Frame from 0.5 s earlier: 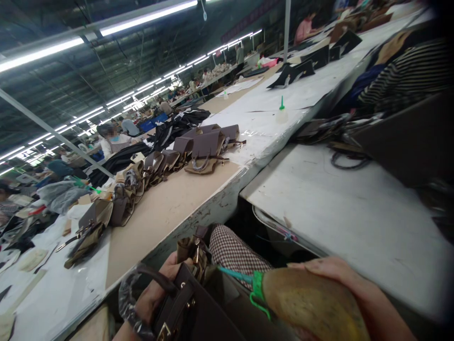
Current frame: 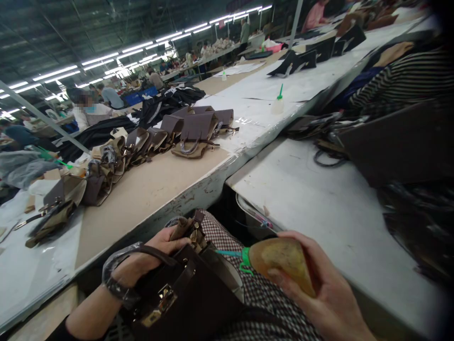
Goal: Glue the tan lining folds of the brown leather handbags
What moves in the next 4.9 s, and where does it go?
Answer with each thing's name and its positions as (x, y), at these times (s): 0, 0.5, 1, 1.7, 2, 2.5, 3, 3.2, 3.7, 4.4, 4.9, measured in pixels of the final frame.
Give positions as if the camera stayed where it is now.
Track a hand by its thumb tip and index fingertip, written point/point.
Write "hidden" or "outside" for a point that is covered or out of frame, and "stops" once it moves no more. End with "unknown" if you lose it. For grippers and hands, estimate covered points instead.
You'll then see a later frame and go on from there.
amber glue bottle with green nozzle: (278, 263) (270, 266) (279, 281) (274, 276) (272, 276) (282, 252) (257, 255) (258, 251) (263, 252) (268, 260) (262, 272)
brown leather handbag with tan lining: (188, 284) (189, 288) (187, 300) (188, 308) (193, 314) (189, 281) (191, 279) (190, 281) (193, 285) (191, 296) (188, 311)
left hand: (193, 241)/(196, 236) (196, 245)/(196, 241) (197, 250)/(196, 247) (196, 258)/(194, 254) (196, 270)/(193, 269) (191, 261)/(192, 259) (196, 275)/(194, 274) (196, 280)/(195, 277) (194, 290)/(192, 291) (181, 320)/(188, 307) outside/(192, 324)
right hand: (273, 265)/(280, 238) (261, 270)/(266, 243) (271, 287)/(271, 256) (266, 285)/(268, 255) (264, 282)/(263, 254) (274, 255)/(280, 234) (252, 259)/(253, 237) (251, 256)/(252, 234) (257, 251)/(261, 236) (262, 255)/(264, 248) (254, 265)/(257, 262)

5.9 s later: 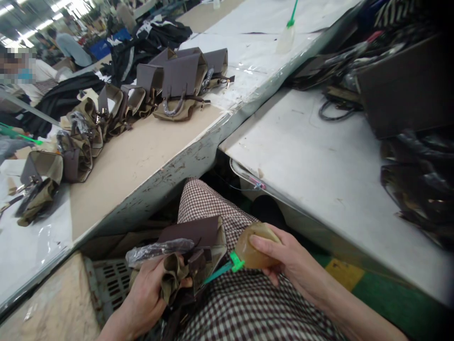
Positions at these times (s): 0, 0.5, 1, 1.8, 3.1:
amber glue bottle with green nozzle: (256, 247) (255, 256) (259, 259) (292, 227) (280, 231)
brown leather handbag with tan lining: (186, 260) (184, 255) (183, 252) (189, 252) hidden
left hand: (176, 276)/(180, 261) (181, 268)/(181, 266) (179, 263)/(176, 265) (182, 272)/(193, 255) unknown
right hand: (251, 236)/(249, 241) (253, 244)/(247, 249) (255, 243)/(245, 249) (287, 218)/(279, 221) (285, 219)/(269, 219)

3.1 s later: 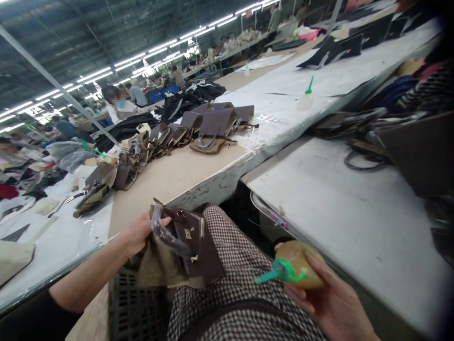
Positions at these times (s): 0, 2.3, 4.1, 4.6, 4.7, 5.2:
amber glue bottle with green nozzle: (298, 265) (228, 229) hidden hidden hidden (273, 232)
brown leather handbag with tan lining: hidden (200, 232) (173, 259) (179, 262) (177, 262) (183, 246)
right hand: (303, 253)/(287, 252) (231, 211)/(217, 218) unknown

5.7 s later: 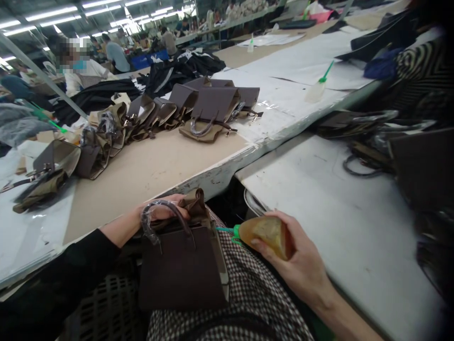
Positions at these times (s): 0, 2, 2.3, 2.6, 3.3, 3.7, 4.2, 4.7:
amber glue bottle with green nozzle: (265, 236) (285, 264) (262, 247) (257, 248) (259, 263) (260, 276) (262, 265) (264, 294)
brown leather handbag with tan lining: (182, 260) (191, 274) (186, 280) (186, 281) (187, 286) stops
left hand: (190, 221)/(200, 215) (168, 276)/(172, 276) (165, 299)/(165, 300) (166, 300)/(168, 300) (161, 316)/(163, 318) (162, 321)/(172, 317) (162, 319)/(173, 311) (164, 315)/(170, 310)
right hand: (255, 240)/(266, 218) (283, 260)/(286, 245) (253, 250)/(263, 230) (248, 250)/(254, 232) (251, 263)/(257, 246) (253, 270)/(254, 261) (256, 260)/(262, 252) (257, 284)/(256, 275)

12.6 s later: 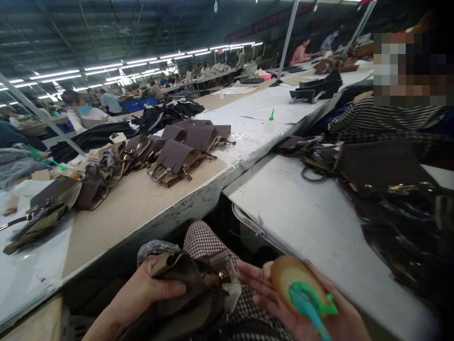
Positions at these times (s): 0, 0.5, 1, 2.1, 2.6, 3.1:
amber glue bottle with green nozzle: (297, 287) (279, 279) (266, 279) hidden hidden (269, 249)
brown leather handbag with tan lining: (188, 294) (202, 294) (200, 299) (167, 283) (145, 305) (168, 308)
left hand: (184, 286)/(190, 268) (201, 296)/(207, 292) (222, 315)/(246, 310) (154, 267)/(153, 261) (132, 263)/(131, 257) (156, 253)/(146, 249)
right hand: (305, 266)/(268, 273) (283, 260)/(253, 267) (263, 253)/(234, 260) unknown

